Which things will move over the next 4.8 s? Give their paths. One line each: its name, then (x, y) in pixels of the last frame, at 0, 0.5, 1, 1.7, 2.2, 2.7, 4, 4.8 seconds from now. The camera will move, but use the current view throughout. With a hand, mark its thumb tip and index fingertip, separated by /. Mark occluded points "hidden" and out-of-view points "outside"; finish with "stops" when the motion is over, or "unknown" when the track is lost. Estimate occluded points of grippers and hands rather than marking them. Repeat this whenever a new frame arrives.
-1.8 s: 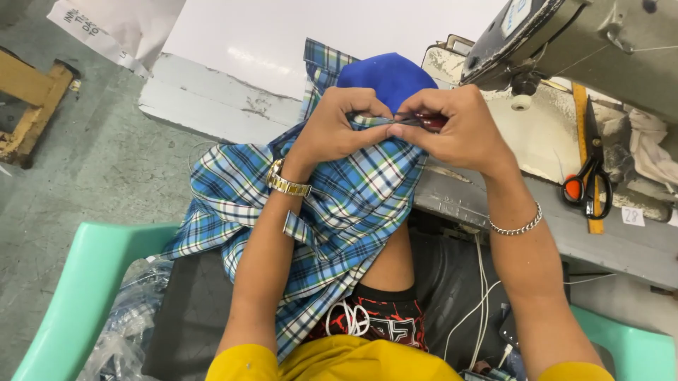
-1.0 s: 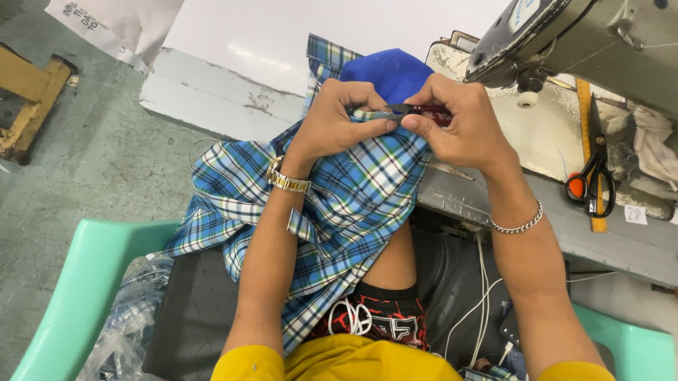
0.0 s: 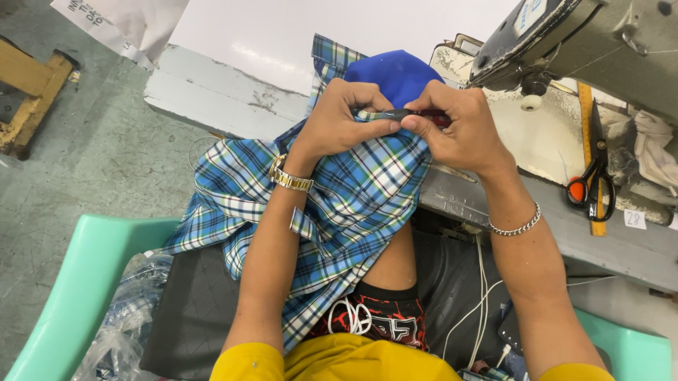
red-handled thread snips: (413, 115) (411, 114) (409, 117) (405, 118) (405, 117) (412, 112) (440, 75) (432, 102)
left hand: (404, 126)/(401, 116) (404, 129)/(401, 119) (403, 127)/(401, 119) (403, 128)/(403, 121) (402, 127)/(401, 120) (401, 126)/(397, 118) (404, 134)/(400, 125) (375, 84)/(377, 97)
right hand: (401, 119)/(411, 113) (395, 122)/(408, 107) (395, 122)/(410, 112) (391, 125)/(408, 114) (389, 123)/(407, 113) (398, 117)/(412, 108) (455, 75)/(433, 85) (419, 108)/(417, 101)

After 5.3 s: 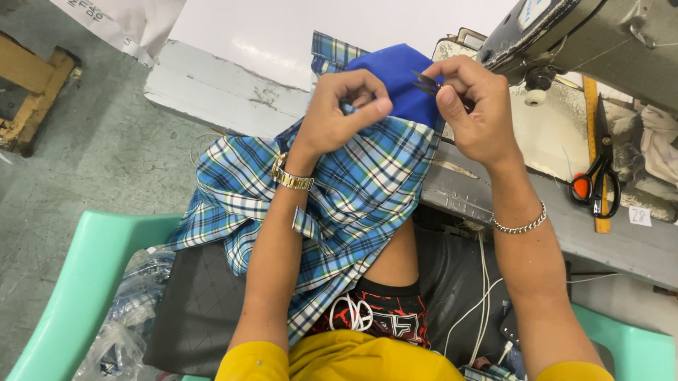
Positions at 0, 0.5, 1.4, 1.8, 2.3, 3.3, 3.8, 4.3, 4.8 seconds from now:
red-handled thread snips: (439, 90) (444, 85) (477, 68) (490, 75) (471, 102) (445, 133) (445, 133) (432, 108) (422, 110)
left hand: (391, 101)/(384, 108) (395, 115)/(374, 118) (360, 84)/(344, 86) (339, 86)/(335, 86) (358, 109)/(356, 95) (370, 87)/(363, 81) (365, 82)/(376, 96) (368, 83)/(370, 94) (370, 86)/(373, 95)
right hand: (440, 91)/(424, 78) (449, 89)/(439, 89) (441, 73)/(470, 92) (446, 69)/(476, 89) (441, 88)/(447, 103) (413, 124)/(429, 135) (411, 125)/(429, 135) (422, 114)/(429, 100) (406, 120)/(423, 107)

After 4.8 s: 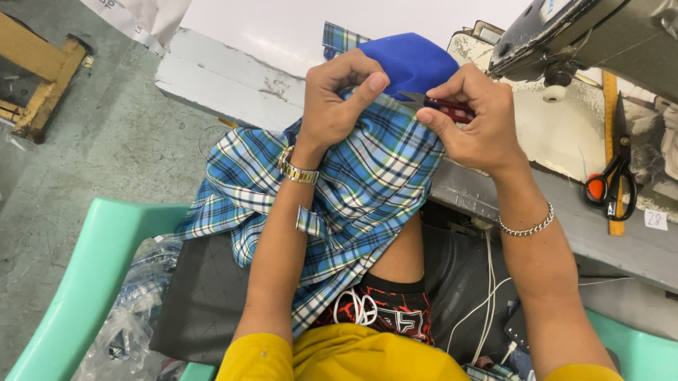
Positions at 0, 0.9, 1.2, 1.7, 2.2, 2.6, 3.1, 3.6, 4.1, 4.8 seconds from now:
blue plaid shorts with blue pocket lining: (341, 178) (339, 183) (331, 187) (334, 198) (338, 201) (341, 198) (341, 176) (340, 171) (340, 175) (342, 177)
red-handled thread snips: (434, 104) (442, 115) (439, 127) (467, 167) (475, 165) (472, 163) (483, 136) (432, 103) (419, 105) (412, 104)
left hand: (382, 77)/(385, 87) (231, 40)/(241, 56) (264, 69)/(275, 63) (366, 173)/(370, 128) (352, 125)/(348, 137) (355, 122)/(352, 138) (389, 105)/(384, 96) (403, 107)/(404, 93) (393, 114)/(396, 103) (392, 110)/(394, 103)
right hand: (417, 114)/(435, 100) (411, 134)/(427, 112) (405, 134)/(424, 130) (474, 174)/(475, 176) (477, 176)/(482, 179) (482, 169)/(484, 172) (460, 160)/(470, 140) (409, 117)/(417, 96) (406, 112)/(409, 104) (400, 109)/(401, 108)

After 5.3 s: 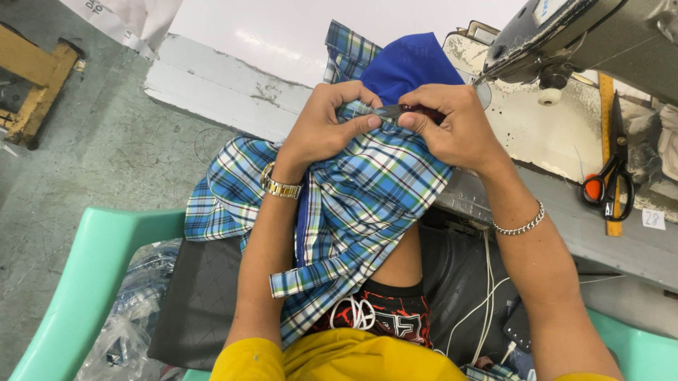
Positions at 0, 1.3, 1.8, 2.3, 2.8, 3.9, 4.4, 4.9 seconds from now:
left hand: (387, 116)/(388, 108) (386, 116)/(383, 110) (388, 118)/(382, 113) (387, 118)/(381, 113) (387, 119)/(379, 115) stops

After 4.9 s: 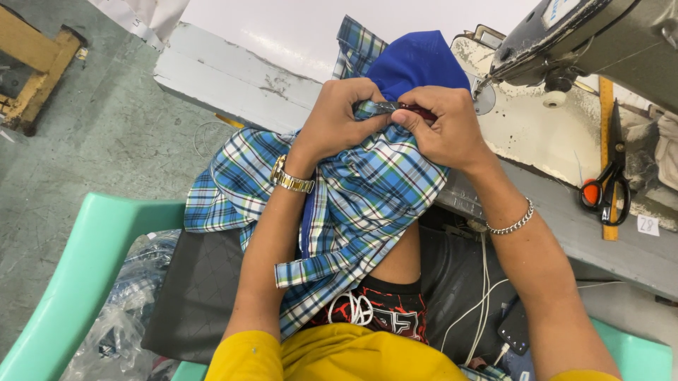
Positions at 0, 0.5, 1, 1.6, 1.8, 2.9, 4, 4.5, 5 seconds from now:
blue plaid shorts with blue pocket lining: (340, 177) (339, 177) (340, 177) (339, 176) (340, 176) (339, 179) (339, 191) stops
red-handled thread snips: (404, 108) (405, 109) (404, 108) (404, 108) (403, 109) (426, 103) (435, 127) (430, 122) (430, 121)
left hand: (391, 114)/(386, 114) (388, 117)/(384, 116) (388, 118)/(387, 115) (390, 117)/(387, 117) (391, 120)/(386, 117) (395, 110)/(394, 107) (336, 114)/(336, 125) (338, 108)/(324, 126) (338, 109)/(322, 125)
right hand: (393, 110)/(396, 113) (391, 116)/(396, 114) (391, 113)/(396, 115) (391, 111)/(397, 116) (389, 114)/(396, 116) (392, 114)/(405, 106) (408, 138)/(417, 133) (404, 133)/(416, 127) (405, 131)/(418, 127)

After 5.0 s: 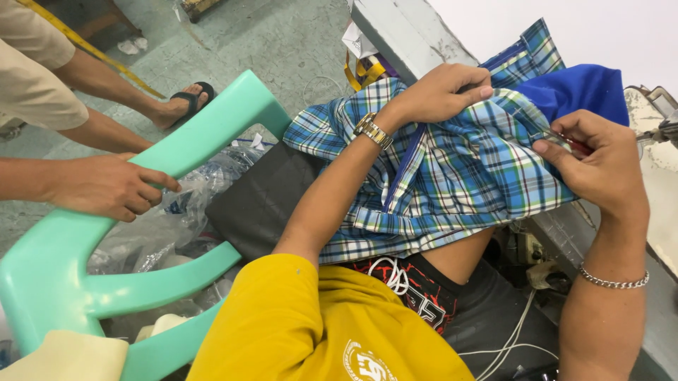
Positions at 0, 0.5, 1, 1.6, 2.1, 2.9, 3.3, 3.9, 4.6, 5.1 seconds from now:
blue plaid shorts with blue pocket lining: (443, 164) (445, 167) (471, 180) (460, 178) (459, 173) (460, 176) (457, 168) (445, 167) stops
red-handled thread snips: (567, 143) (570, 146) outside (651, 199) (630, 152) (620, 170) (591, 159) (558, 155) stops
left hand: (495, 91)/(468, 101) (498, 85)/(467, 95) (657, 139)/(637, 103) outside (573, 160)/(577, 140) (557, 164)/(574, 128) (558, 149)/(564, 128) (539, 145)/(542, 132) (542, 145)/(549, 133) (535, 146)/(545, 137)
right hand: (536, 142)/(552, 144) (540, 151)/(551, 147) (655, 221)/(675, 232) (604, 190)/(633, 191) (634, 155)/(605, 163) (614, 173)/(595, 164) (580, 151)/(580, 145) (541, 151)/(556, 148) (545, 149)/(556, 147) (538, 152)/(551, 150)

